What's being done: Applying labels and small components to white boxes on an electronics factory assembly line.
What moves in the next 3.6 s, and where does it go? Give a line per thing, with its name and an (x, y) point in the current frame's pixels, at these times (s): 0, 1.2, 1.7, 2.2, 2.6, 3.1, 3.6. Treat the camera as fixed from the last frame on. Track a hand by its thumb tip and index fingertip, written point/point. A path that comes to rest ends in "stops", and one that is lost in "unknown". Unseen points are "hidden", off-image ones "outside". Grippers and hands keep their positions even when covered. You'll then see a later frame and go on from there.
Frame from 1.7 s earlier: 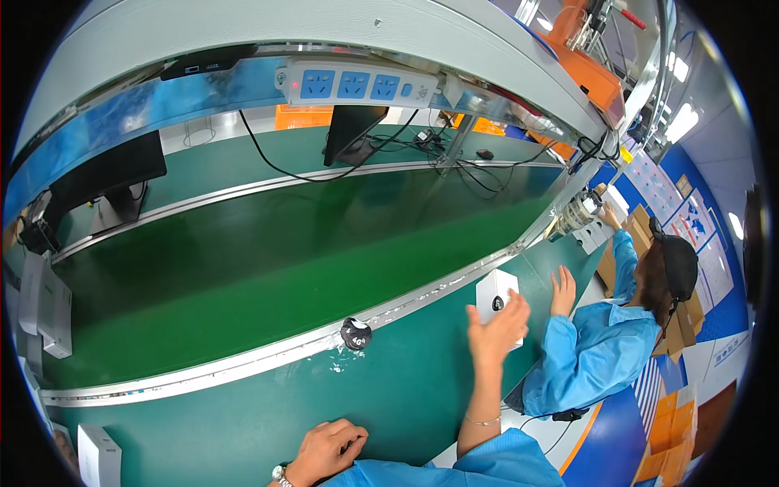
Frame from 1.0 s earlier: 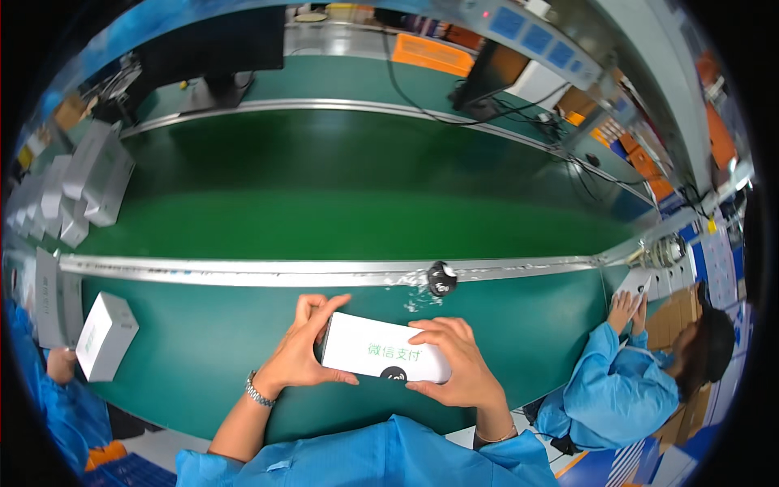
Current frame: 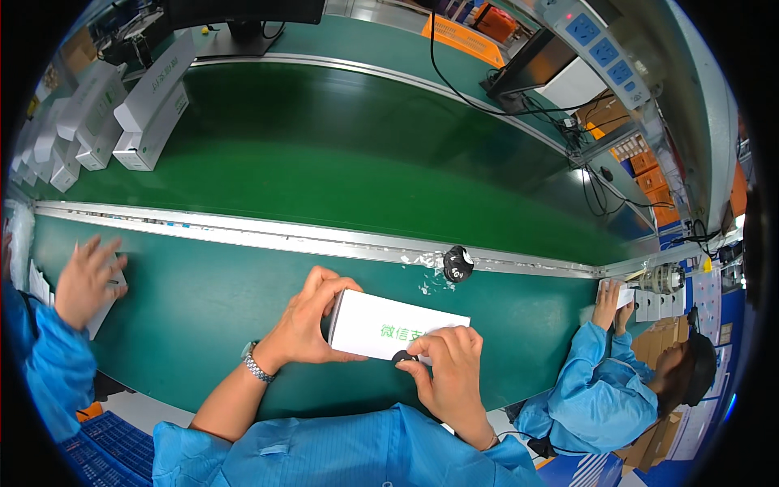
white box with green lettering: (399, 330) (398, 332) (399, 333) (239, 302) (79, 285) (64, 313) (64, 313)
white box with green lettering: (623, 296) (623, 296) (623, 296) (623, 296) (623, 296) (623, 296) (543, 311)
round black sticker: (403, 358) (399, 366) (414, 392) (455, 286) (450, 271) hidden hidden
round black sticker: hidden hidden hidden hidden hidden (561, 307) (537, 316)
left hand: (363, 357)/(358, 289) (362, 360)/(358, 289) (363, 360)/(359, 289) (206, 348)/(174, 296) (82, 326)/(59, 320) (364, 325)/(377, 314) (357, 326)/(363, 302)
right hand: (401, 363)/(415, 350) (402, 376)/(407, 374) (421, 386)/(426, 382) (462, 286)/(465, 283) (456, 275)/(460, 274) (459, 274)/(494, 260) (525, 329)/(564, 312)

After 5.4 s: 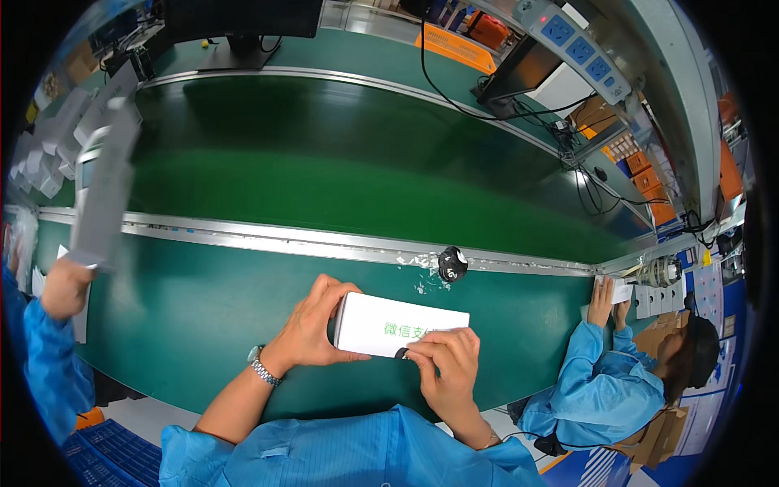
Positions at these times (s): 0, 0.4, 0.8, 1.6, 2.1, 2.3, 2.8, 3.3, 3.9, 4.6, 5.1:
white box with green lettering: (402, 328) (399, 327) (399, 315) (401, 319) (400, 324) (400, 320) (187, 294) (105, 296) (109, 290) stops
white box with green lettering: (621, 292) (621, 292) (621, 292) (621, 292) (621, 292) (621, 292) (621, 292) (621, 292) (621, 292) (425, 333) (388, 333)
round black sticker: (402, 354) (400, 356) (400, 354) (398, 361) (394, 368) (428, 400) (450, 272) (450, 269) hidden hidden hidden
round black sticker: hidden hidden hidden hidden hidden hidden hidden hidden (582, 296) (426, 360) (391, 363)
left hand: (365, 357)/(359, 292) (367, 356)/(359, 293) (365, 350)/(353, 285) (358, 356)/(348, 289) (354, 355)/(346, 289) (353, 350)/(344, 283) (173, 342)/(141, 303) (103, 333)/(78, 336) (320, 322)/(322, 317) (350, 364)/(340, 295) (356, 367)/(347, 301)
right hand: (409, 354)/(415, 345) (407, 353)/(413, 353) (402, 364)/(407, 362) (422, 376)/(427, 371) (400, 376)/(398, 369) (428, 399)/(432, 387) (450, 277)/(455, 277) (447, 273)/(456, 263) (543, 288)/(559, 299) (438, 378)/(445, 338) (394, 374)/(404, 358)

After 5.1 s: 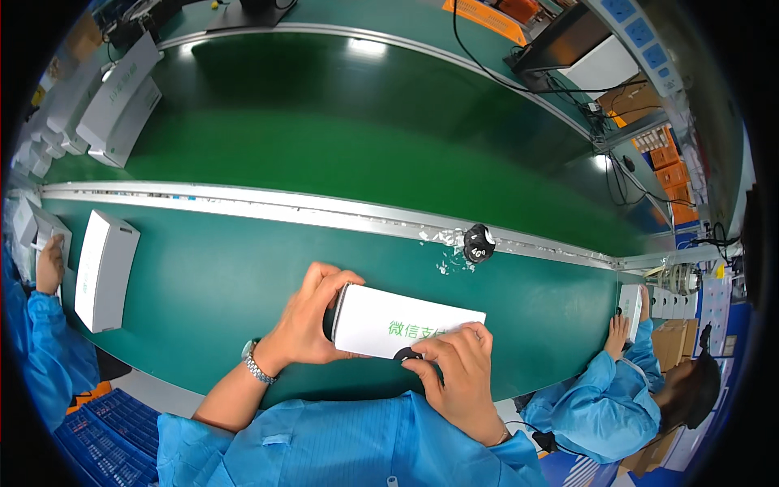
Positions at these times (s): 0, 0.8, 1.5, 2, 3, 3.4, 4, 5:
white box with green lettering: (407, 325) (392, 325) (404, 313) (405, 323) (117, 291) stops
round black sticker: (407, 356) (402, 358) (406, 360) (487, 270) (478, 250) hidden hidden hidden
left hand: (367, 351)/(362, 281) (368, 351)/(363, 282) (373, 353)/(361, 274) (356, 351)/(345, 280) (316, 303)/(315, 286) (398, 348)/(401, 346) (397, 340)/(400, 337) (395, 340)/(398, 337)
right hand: (407, 364)/(420, 349) (408, 359)/(416, 352) (411, 371)/(418, 369) (483, 276)/(489, 270) (477, 248)/(510, 235) (486, 246)/(492, 248) (481, 248)/(487, 249) (485, 255)/(507, 243)

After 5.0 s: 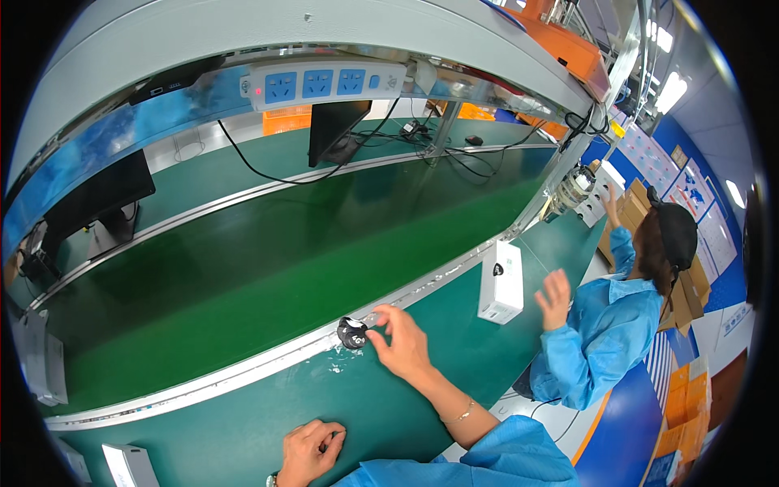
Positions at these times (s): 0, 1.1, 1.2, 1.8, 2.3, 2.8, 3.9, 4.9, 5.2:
white box with green lettering: (500, 282) (316, 427) (317, 426) (314, 427) (310, 428) (304, 429) (240, 430) hidden hidden
round black sticker: (498, 269) (338, 442) (343, 441) (341, 443) (343, 442) (342, 441) (381, 350) (364, 332) (363, 331)
left hand: (344, 436)/(343, 432) (321, 453)/(282, 407) (322, 452)/(283, 407) (321, 452)/(283, 407) (322, 449)/(282, 409) (322, 450)/(282, 409) (255, 469)/(207, 436) (303, 422)/(303, 414) (315, 427)/(314, 422)
right hand: (372, 330)/(381, 310) (356, 444)/(352, 424) (357, 444)/(353, 427) (355, 447)/(356, 437) (351, 438)/(355, 433) (350, 439)/(353, 434) (380, 352)/(383, 348) (364, 335)/(368, 325) (364, 332)/(376, 309)

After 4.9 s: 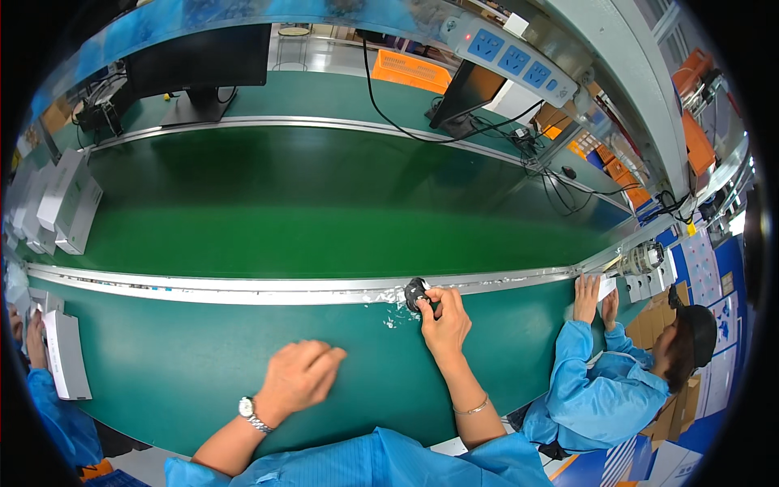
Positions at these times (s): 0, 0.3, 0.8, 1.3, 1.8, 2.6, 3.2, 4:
white box with green lettering: (605, 287) (605, 287) (528, 315) (507, 308) (351, 368) (344, 363) (347, 364) (351, 357)
round black sticker: hidden hidden hidden (487, 308) (364, 392) (365, 389) stops
left hand: (331, 363)/(338, 356) (338, 373)/(340, 367) (338, 371)/(341, 366) (338, 372)/(340, 364) (335, 396)/(317, 329) (340, 390)/(317, 330) stops
right hand: (421, 303)/(430, 295) (423, 300)/(446, 283) (517, 300)/(558, 294) (518, 331)/(546, 305) (404, 360)/(402, 337) (369, 395)/(375, 381) (366, 406)/(373, 395) (370, 387)/(375, 384)

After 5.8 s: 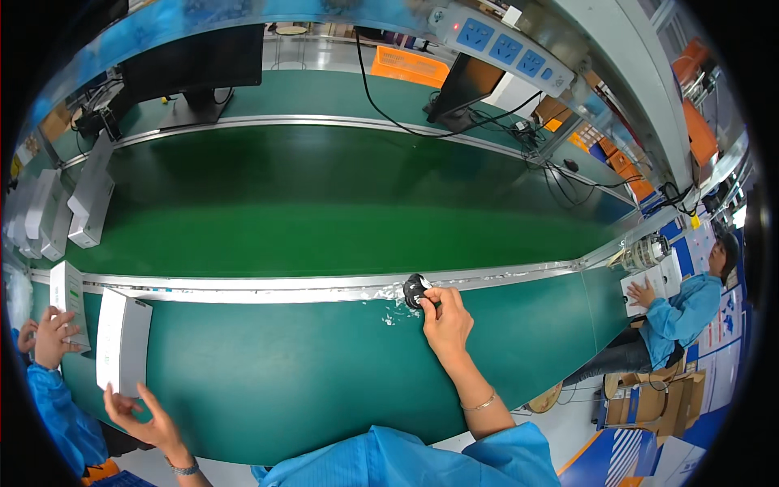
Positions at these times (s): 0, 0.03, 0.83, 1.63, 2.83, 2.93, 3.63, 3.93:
left hand: (138, 383)/(109, 380) (144, 382)/(116, 376) (312, 363)/(313, 355) (313, 362)/(313, 357) (314, 362)/(314, 358) (314, 363)/(314, 360) outside outside
right hand: (422, 301)/(433, 288) (422, 300)/(435, 285) (412, 285)/(423, 274) (432, 282)/(427, 296) (422, 286)/(426, 302) (421, 286)/(425, 302) (437, 285)/(436, 298) (439, 284)/(439, 293)

